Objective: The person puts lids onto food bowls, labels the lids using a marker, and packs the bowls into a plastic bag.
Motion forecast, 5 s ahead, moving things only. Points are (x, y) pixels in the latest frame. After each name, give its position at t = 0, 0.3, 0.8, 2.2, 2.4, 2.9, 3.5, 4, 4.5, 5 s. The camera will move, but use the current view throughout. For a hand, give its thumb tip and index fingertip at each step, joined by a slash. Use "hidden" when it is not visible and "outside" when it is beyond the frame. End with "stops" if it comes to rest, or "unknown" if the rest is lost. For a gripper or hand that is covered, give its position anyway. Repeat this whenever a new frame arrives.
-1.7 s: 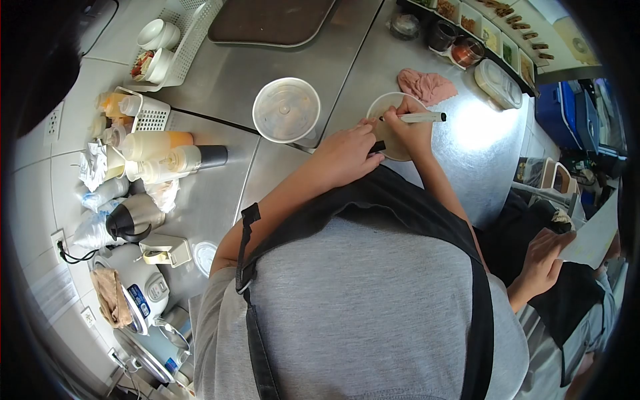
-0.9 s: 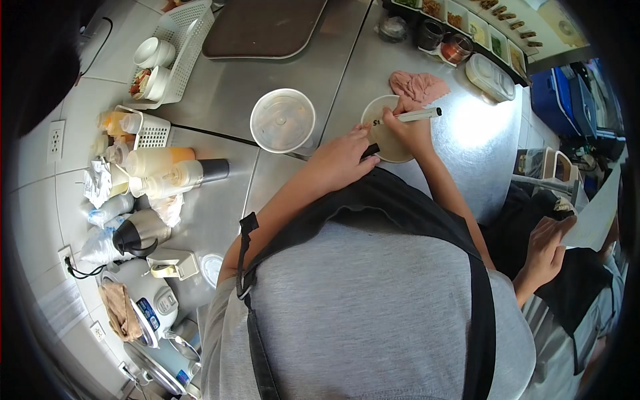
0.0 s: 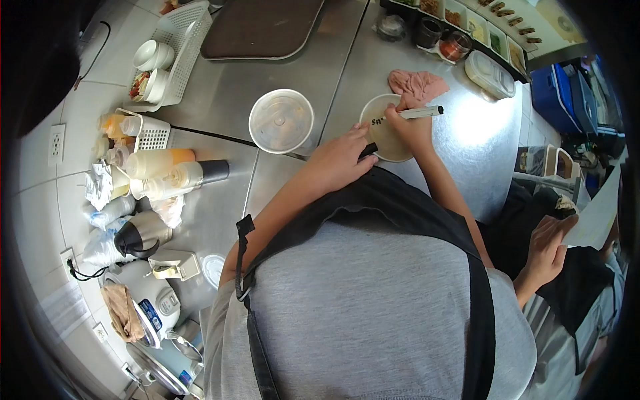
white marker pen: (415, 113) (417, 114) (420, 112) (422, 116) (426, 117) (425, 117) (429, 117) (439, 116) (431, 117) (444, 110)
right hand: (390, 107)/(401, 115) (391, 109)/(402, 118) (392, 107)/(404, 116) (398, 109)/(409, 119) (400, 108)/(410, 118) (401, 110)/(411, 119) (399, 108)/(409, 117) (414, 94)/(420, 112) (407, 106)/(414, 116) (423, 96)/(424, 106)

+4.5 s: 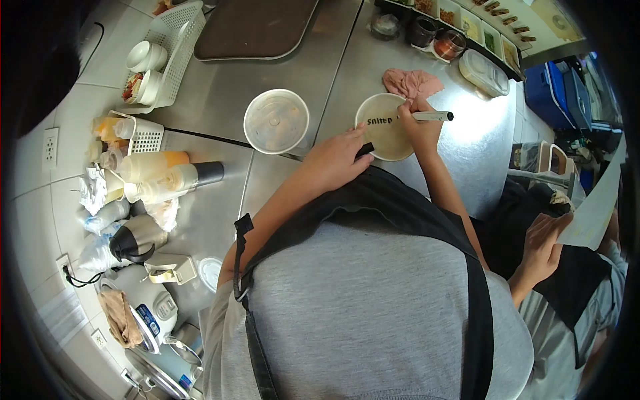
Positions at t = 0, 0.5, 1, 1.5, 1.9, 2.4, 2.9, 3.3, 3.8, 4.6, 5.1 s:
white marker pen: (427, 116) (439, 108) (339, 73) (300, 97) (316, 73) (320, 94) (319, 100) (323, 95) (329, 88) (330, 92) (335, 91)
black marker cap: (365, 149) (364, 148) (297, 158) (287, 156) (309, 152) stops
white paper bowl with translucent lid: (276, 121) (276, 121) (275, 125) (283, 121) (313, 106) (316, 121) stops
left hand: (371, 158)/(359, 139) (370, 158)/(362, 139) (299, 171)/(286, 160) (292, 168)/(278, 155) (305, 163)/(299, 154) (310, 165)/(297, 153) stops
right hand: (402, 105)/(409, 115) (418, 96)/(420, 105) (299, 76)/(310, 74) (268, 109)/(279, 105) (287, 87)/(300, 85) (294, 103)/(310, 105) (298, 110)/(310, 109) (298, 106)/(311, 106) (302, 96)/(321, 103) (305, 100)/(320, 104) (309, 97)/(323, 102)

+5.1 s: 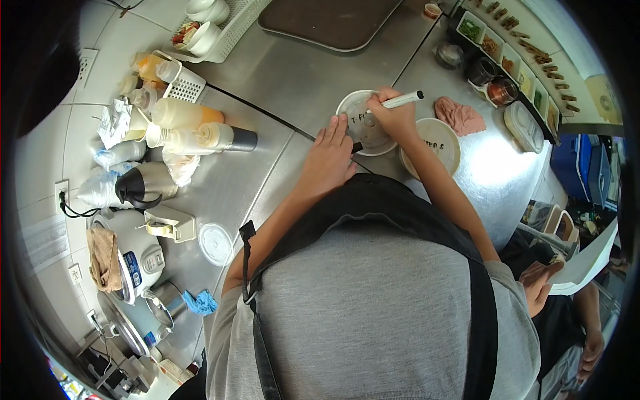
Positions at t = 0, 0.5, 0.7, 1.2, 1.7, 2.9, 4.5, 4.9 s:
white marker pen: (396, 102) (398, 103) (394, 103) (398, 102) (402, 111) (186, 187) hidden hidden
left hand: (352, 163)/(345, 147) (352, 164)/(346, 145) (352, 164)/(346, 143) (352, 163)/(345, 146) (352, 153)/(340, 140) (197, 186)/(217, 181) unknown
right hand: (371, 99)/(382, 108) (373, 99)/(385, 109) (373, 101)/(383, 108) (373, 98)/(384, 106) (366, 102)/(379, 110) (440, 92)/(438, 74) unknown

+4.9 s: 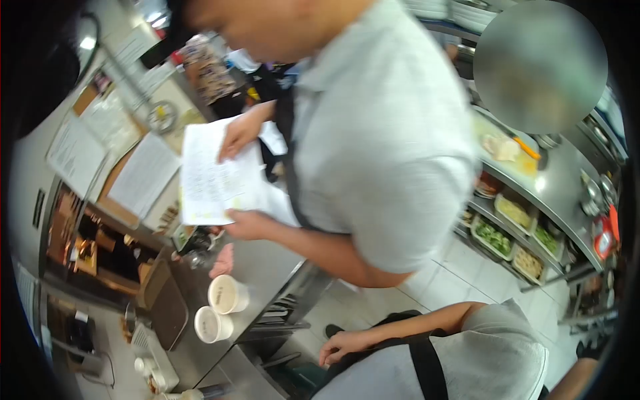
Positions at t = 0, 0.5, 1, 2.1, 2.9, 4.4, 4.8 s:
paper bowl of orange food: hidden (448, 89) (448, 89) (450, 111) (286, 311) (239, 274) (238, 274)
clear plastic lid: hidden hidden hidden (398, 376) (319, 382) (240, 310) (239, 298)
left hand: (229, 379)/(220, 379) (263, 341)/(254, 341) (274, 358)/(265, 360) (376, 379)/(380, 384) (298, 371)/(270, 357) (225, 279)/(228, 280) (220, 269)/(222, 271)
right hand: (325, 361)/(319, 363) (399, 306)/(390, 310) (451, 175)/(444, 179) (462, 112)/(455, 118) (313, 299)/(310, 302) (223, 257)/(222, 255) (223, 263)/(223, 262)

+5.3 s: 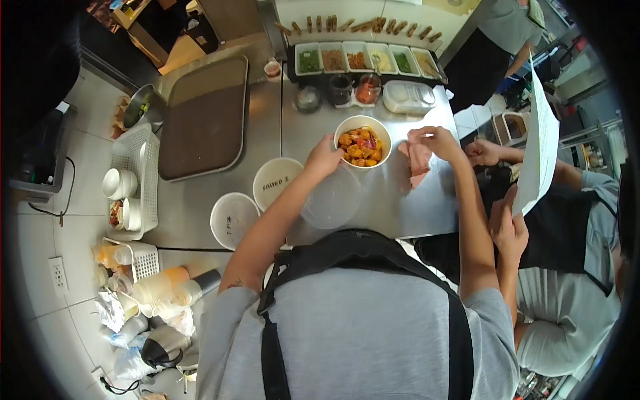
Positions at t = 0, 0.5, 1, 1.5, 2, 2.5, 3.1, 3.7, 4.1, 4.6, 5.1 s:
paper bowl of orange food: (362, 142) (361, 114) (361, 114) (361, 114) (361, 114) (361, 114) (361, 114) (361, 114) (361, 114) (361, 114) (367, 120)
clear plastic lid: (331, 197) (362, 175) (366, 195) (371, 210) (366, 219) (370, 185) (369, 168) (369, 159) (360, 137) (293, 138) (322, 146)
pink cloth: (416, 160) (408, 151) (408, 151) (408, 151) (408, 151) (408, 151) (408, 151) (408, 151) (408, 151) (408, 151) (407, 145)
metal sauce spoon: hidden (374, 83) (375, 79) (381, 83) (377, 114) (377, 83) stops
metal garnish spoon: hidden hidden hidden hidden hidden hidden (370, 64) (372, 71) (382, 75) (366, 55) (377, 61)
left hand: (341, 150)/(336, 138) (338, 124)/(342, 127) (332, 144)/(365, 168) (363, 207)/(376, 204) (352, 241)/(363, 228) (350, 205)/(351, 199) (353, 185)/(353, 180) (356, 181)/(353, 174) (340, 159)/(339, 152) (282, 105)/(284, 108) (338, 115)/(333, 121)
right hand: (420, 134)/(415, 126) (384, 82)/(375, 81) (380, 76)/(380, 77) (403, 83)/(395, 82) (399, 124)/(391, 117) (389, 81)/(384, 76) (379, 58)/(378, 58) (380, 65)/(378, 67) (406, 85)/(400, 81) (384, 68)/(381, 61) (413, 140)/(415, 136)

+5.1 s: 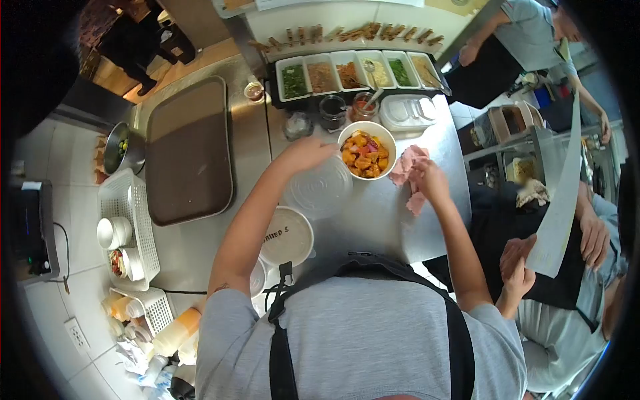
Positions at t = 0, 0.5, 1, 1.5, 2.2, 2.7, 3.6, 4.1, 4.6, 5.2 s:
paper bowl of orange food: (367, 151) (377, 163) (376, 173) (376, 220) (376, 220) (376, 220) (376, 220) (376, 249) (375, 251) (367, 239)
clear plastic lid: (320, 187) (337, 195) (343, 209) (388, 200) (369, 185) (368, 194) (368, 196) (370, 219) (369, 218) (362, 208)
pink cloth: (411, 174) (411, 158) (409, 177) (415, 194) (426, 230) stops
left hand: (335, 152)/(328, 154) (352, 153)/(356, 144) (348, 168)/(349, 162) (417, 245)/(416, 238) (358, 159)/(358, 152) (350, 168)/(353, 163) (357, 168)/(356, 165) (344, 210)/(349, 198) (346, 243)/(346, 236) (365, 244)/(364, 232)
right hand: (416, 166)/(418, 161) (394, 130)/(394, 128) (387, 151)/(396, 147) (423, 175)/(404, 168) (385, 179)/(387, 158) (394, 192)/(405, 167) (388, 207)/(392, 179) (383, 246)/(387, 197) (383, 243)/(371, 225) (390, 231)/(385, 217)

